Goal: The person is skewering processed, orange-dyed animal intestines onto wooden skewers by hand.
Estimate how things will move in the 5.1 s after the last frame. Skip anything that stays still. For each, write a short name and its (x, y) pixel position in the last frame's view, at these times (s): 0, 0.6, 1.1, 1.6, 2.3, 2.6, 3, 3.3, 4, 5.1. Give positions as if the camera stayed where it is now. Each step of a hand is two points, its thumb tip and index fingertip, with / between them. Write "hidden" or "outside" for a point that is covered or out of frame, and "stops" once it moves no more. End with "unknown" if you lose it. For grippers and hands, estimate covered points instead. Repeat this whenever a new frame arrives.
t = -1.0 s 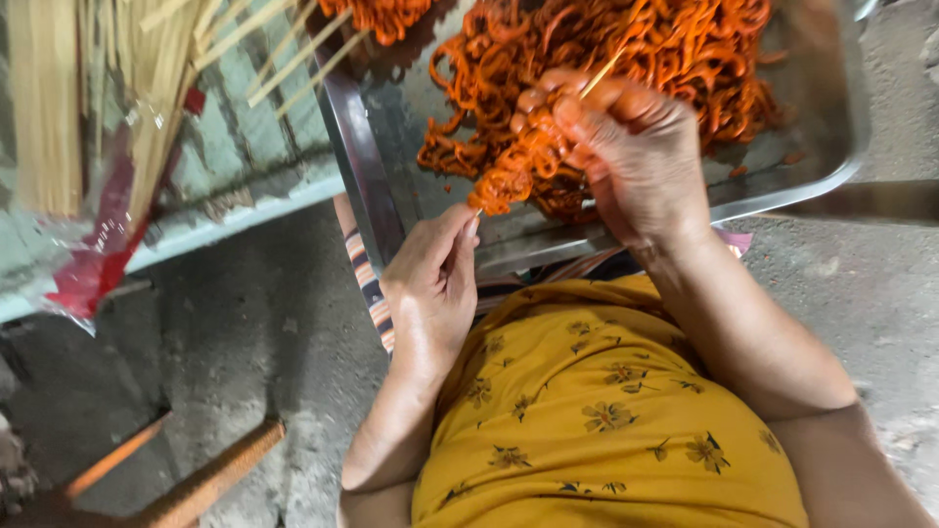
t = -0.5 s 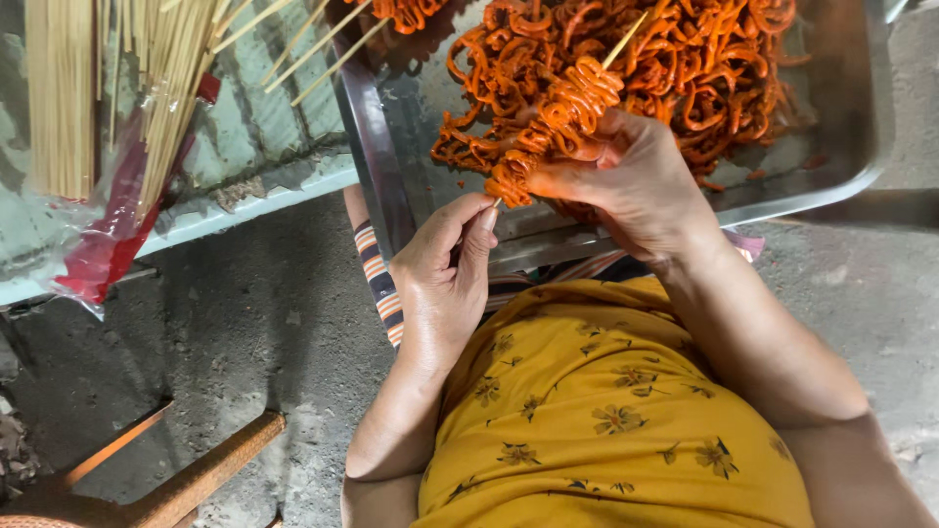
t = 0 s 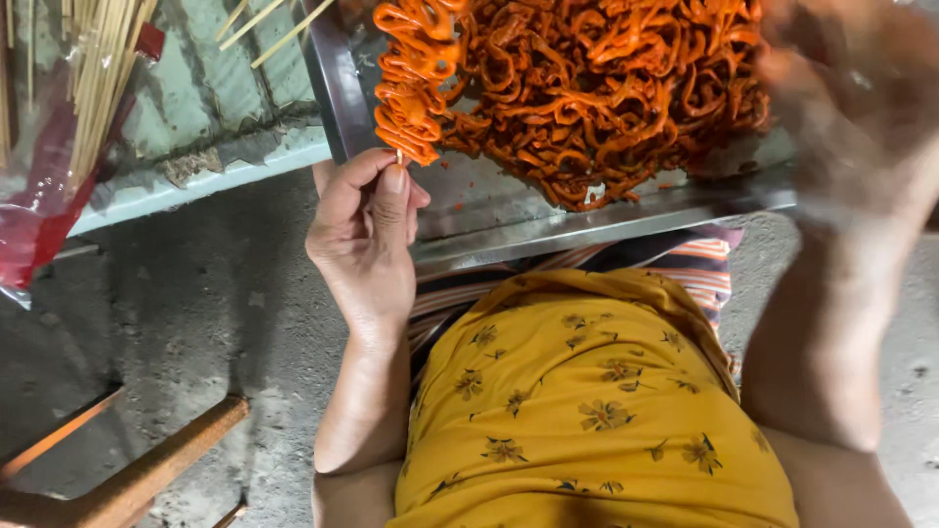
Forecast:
wooden skewer threaded with orange intestines: (417, 70) (424, 86) (442, 97) (418, 79) (439, 76) (441, 80) (438, 85) (436, 85) (441, 75) (550, 153)
orange intestine strand: hidden hidden hidden hidden hidden (538, 131) (617, 101) (681, 80) (671, 13) (752, 85)
left hand: (398, 177)/(399, 164) (408, 214)/(397, 188) (415, 226)/(403, 199) (400, 207)/(389, 185) (410, 201)/(398, 176) (410, 199)/(398, 179) (411, 199)/(401, 180) (410, 201)/(403, 181) (409, 198)/(401, 177) (473, 228)/(463, 213)
right hand: (741, 87)/(813, 18) (630, 138)/(626, 119) (651, 202)/(648, 182) (700, 216)/(703, 191) (588, 136)/(582, 120) (545, 137)/(556, 127) (675, 109)/(678, 73) (798, 86)/(795, 59) (727, 29)/outside (772, 108)/(785, 69)

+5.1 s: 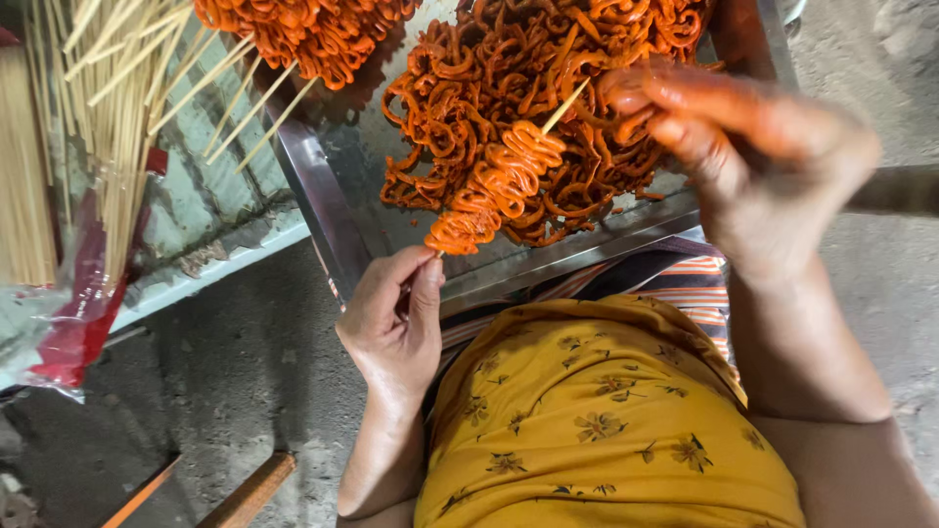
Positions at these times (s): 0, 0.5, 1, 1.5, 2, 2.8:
wooden skewer threaded with orange intestines: (496, 188) (504, 195) (503, 196) (502, 202) (512, 198) (498, 199)
orange intestine strand: (628, 117) (602, 105) (592, 117) (591, 125) (578, 138) (578, 119)
left hand: (437, 263)/(426, 252) (438, 263)/(426, 251) (441, 262)/(430, 247) (436, 266)/(426, 252) (448, 281)/(437, 266) (438, 268)/(428, 258)
right hand: (648, 134)/(652, 100) (625, 105)/(617, 83) (615, 101)/(586, 103) (610, 113)/(594, 105) (591, 133)/(578, 118) (622, 109)/(614, 90)

